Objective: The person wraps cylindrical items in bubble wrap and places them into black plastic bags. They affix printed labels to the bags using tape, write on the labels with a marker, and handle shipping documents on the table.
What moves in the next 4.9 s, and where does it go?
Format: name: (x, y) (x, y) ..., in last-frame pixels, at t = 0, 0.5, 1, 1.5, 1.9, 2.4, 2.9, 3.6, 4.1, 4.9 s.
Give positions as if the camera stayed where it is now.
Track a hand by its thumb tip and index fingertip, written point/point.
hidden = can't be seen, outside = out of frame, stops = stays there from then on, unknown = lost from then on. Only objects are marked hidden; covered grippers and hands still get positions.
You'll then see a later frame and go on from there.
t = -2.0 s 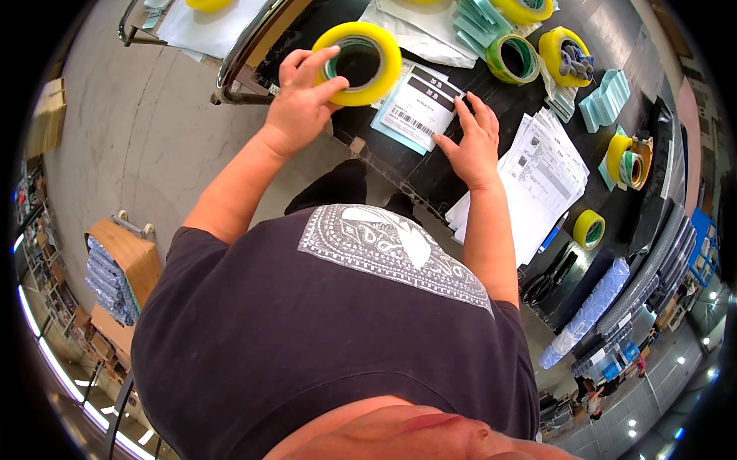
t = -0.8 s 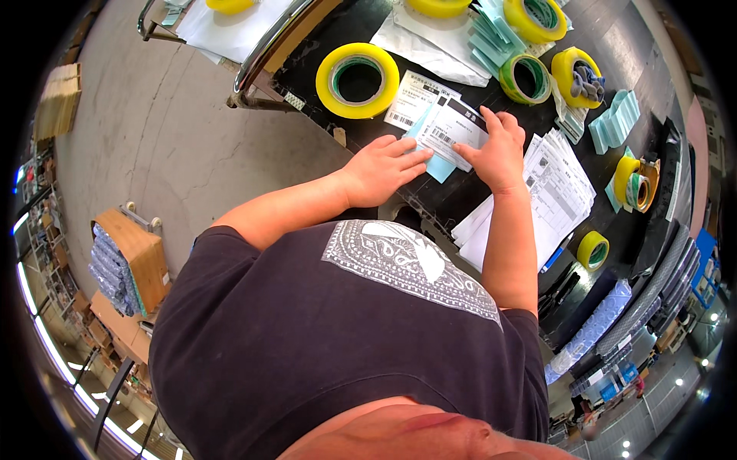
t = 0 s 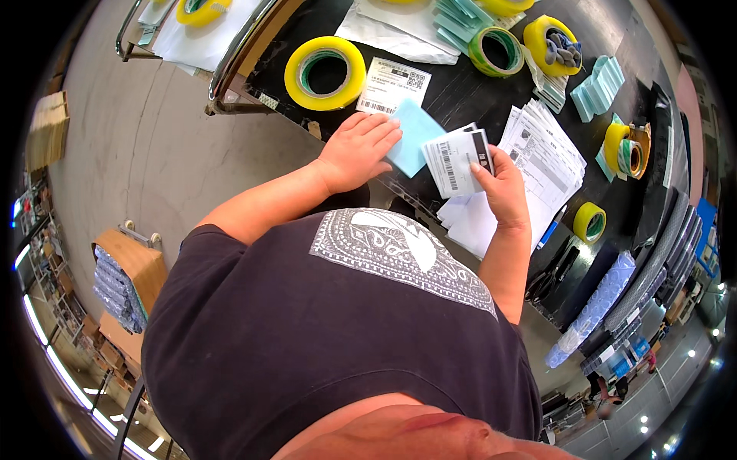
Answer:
white barcode label with black header: (457, 162) (446, 185) (435, 183) (441, 196) (472, 220) (474, 224) (481, 223) stops
shipping label strip with QR codes: (412, 137) (412, 142) (412, 139) (436, 147) (456, 160) (452, 171) (453, 168) (453, 167) stops
left hand: (384, 166)/(398, 133) (390, 171)/(388, 117) (390, 166)/(385, 107) (430, 195)/(447, 167) (437, 198)/(449, 176) (408, 178)/(423, 161) (408, 178)/(419, 159) (404, 183)/(415, 167) (405, 182)/(418, 162) unknown
right hand: (474, 163)/(477, 143) (454, 177)/(455, 166) (447, 177)/(443, 163) (462, 159)/(447, 162) (475, 178)/(468, 177) (476, 181)/(469, 181) (488, 184)/(486, 182) (490, 182)/(486, 180) stops

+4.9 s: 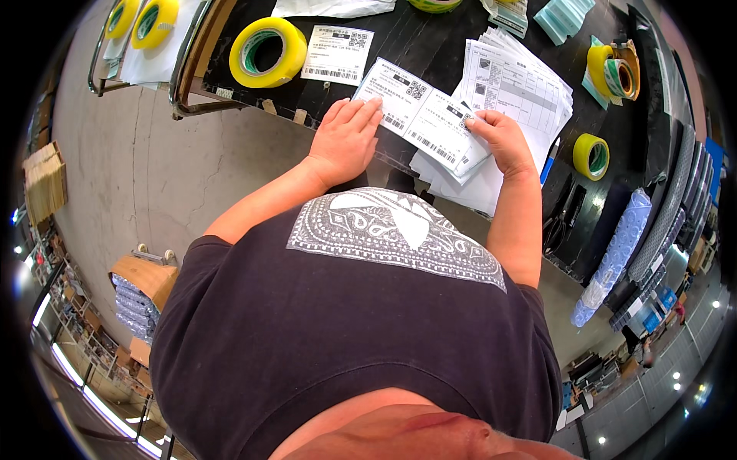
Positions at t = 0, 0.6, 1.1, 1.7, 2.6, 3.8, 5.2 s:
white barcode label with black header: (464, 169) (465, 170) (465, 168) (444, 161) (379, 45) (388, 73) (388, 73)
shipping label strip with QR codes: (418, 114) (418, 114) (419, 114) (414, 113) (364, 100) (399, 111) (440, 127)
right hand: (468, 121)/(463, 119) (468, 121)/(463, 119) (468, 123)/(465, 121) (455, 131)/(456, 122) (415, 84)/(411, 69) (466, 98)/(469, 92) (491, 128)/(493, 113)

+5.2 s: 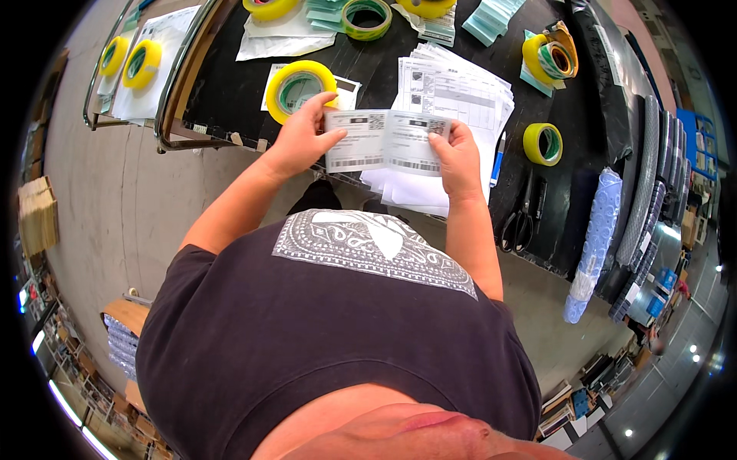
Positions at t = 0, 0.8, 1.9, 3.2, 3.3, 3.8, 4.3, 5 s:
shipping label strip with QR codes: (386, 141) (422, 135) stops
blue patterned rolled mat: (597, 245) (597, 245) (597, 245) (597, 245) (597, 245) (595, 235) (588, 236) (601, 323)
left hand: (341, 130)/(338, 99) (406, 178)/(418, 159) (403, 179)/(421, 157) (405, 178)/(417, 156) (403, 179)/(416, 156) (412, 178)/(416, 155) (521, 254)/(532, 241) (597, 259)/(602, 253)
right hand: (431, 133)/(433, 120) (523, 198)/(535, 187) (503, 231)/(515, 224) (524, 237)/(535, 230) (529, 243)/(540, 237) (587, 270)/(609, 269) (574, 273)/(600, 251) (574, 367)/(573, 339)

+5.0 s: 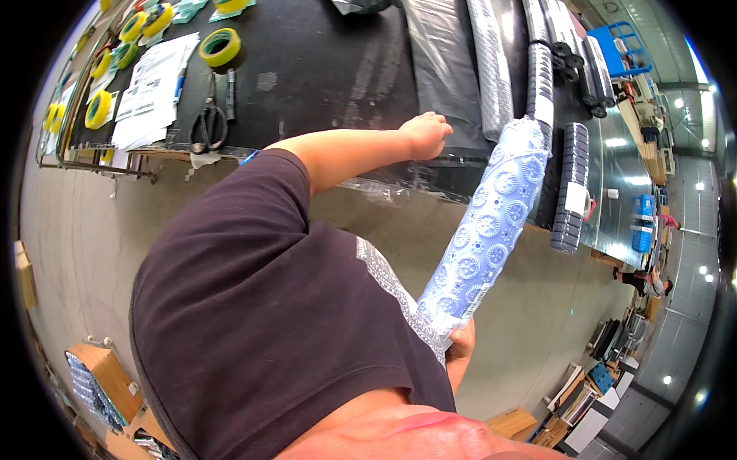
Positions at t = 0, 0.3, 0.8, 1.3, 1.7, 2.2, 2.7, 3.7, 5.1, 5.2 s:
blue patterned rolled mat: (486, 232) (492, 235) (445, 217) (432, 225) (428, 208) (414, 168) (395, 155) hidden hidden hidden
dark gray plastic mailing bag: (444, 71) (444, 78) (421, 80) (433, 88) (425, 72) (431, 44) (423, 20) (419, 91) (401, 126) (392, 133)
left hand: (439, 144)/(447, 135) (439, 142)/(441, 133) (411, 141)/(404, 138) (419, 145)/(432, 141) (398, 143)/(403, 112) (400, 93)/(391, 66) (394, 94)/(396, 87) (369, 181)/(366, 176) (359, 156)/(352, 163) (349, 167)/(344, 172)
right hand: (456, 333)/(451, 285) (479, 315)/(464, 278) (450, 308)/(449, 262) (449, 302)/(434, 265) (446, 291)/(430, 254) (402, 186)/(434, 166) (447, 95)/(441, 102) (429, 195)/(426, 192) (420, 171)/(411, 171) (412, 189)/(409, 185)

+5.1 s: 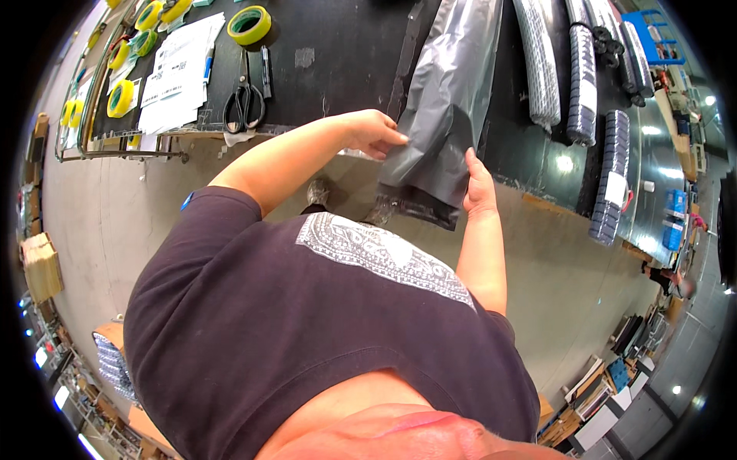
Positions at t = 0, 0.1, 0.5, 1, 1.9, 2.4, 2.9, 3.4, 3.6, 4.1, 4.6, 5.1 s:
dark gray plastic mailing bag: (447, 103) (438, 109) (437, 122) (437, 119) (435, 107) (442, 99) (463, 53) (459, 43) (470, 40) (486, 49) (462, 73) (443, 92)
left hand: (404, 133)/(397, 140) (394, 145)/(388, 149) (376, 208)/(373, 209) (370, 217)/(375, 210) (403, 122)/(431, 126) (388, 135)/(413, 122) (414, 61)/(402, 80) (421, 88)/(415, 94) (437, 106)/(432, 106) (267, 101)/(271, 96) (207, 133)/(208, 128) (178, 95)/(163, 86)
right hand: (466, 151)/(456, 149) (458, 168)/(454, 164) (390, 196)/(391, 185) (382, 204)/(387, 201) (464, 180)/(469, 151) (460, 159)/(457, 139) (496, 94)/(481, 104) (480, 92)/(491, 91) (466, 58)/(504, 63) (473, 78)/(510, 65) (464, 160)/(500, 120) (309, 57)/(316, 39)

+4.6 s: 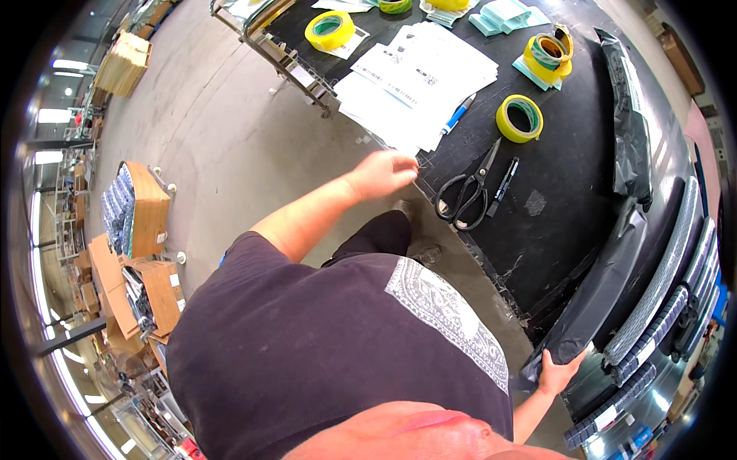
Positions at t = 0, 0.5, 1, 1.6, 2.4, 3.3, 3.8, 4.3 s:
shipping label strip with QR codes: (398, 79) (403, 81) (405, 83) (442, 91) (607, 273) (595, 283) (584, 294) (584, 293)
dark gray plastic mailing bag: (599, 293) (580, 306) (580, 306) (580, 306) (580, 306) (569, 314) (566, 316) (566, 296)
light blue label backing paper: hidden hidden hidden hidden (555, 359) (558, 298) (548, 304) (598, 336)
left hand: (412, 176)/(414, 169) (403, 97)/(393, 70) (404, 107)/(391, 66) (428, 93)/(438, 78) (616, 258)/(609, 253) (589, 261)/(591, 243) (569, 290)/(591, 278) (563, 287)/(594, 278)
right hand: (548, 352)/(589, 346) (548, 225)/(562, 211) (412, 80)/(426, 78) (454, 78)/(461, 72) (543, 383)/(547, 378) (564, 313)/(570, 311) (554, 321)/(561, 319) (596, 348)/(596, 338)

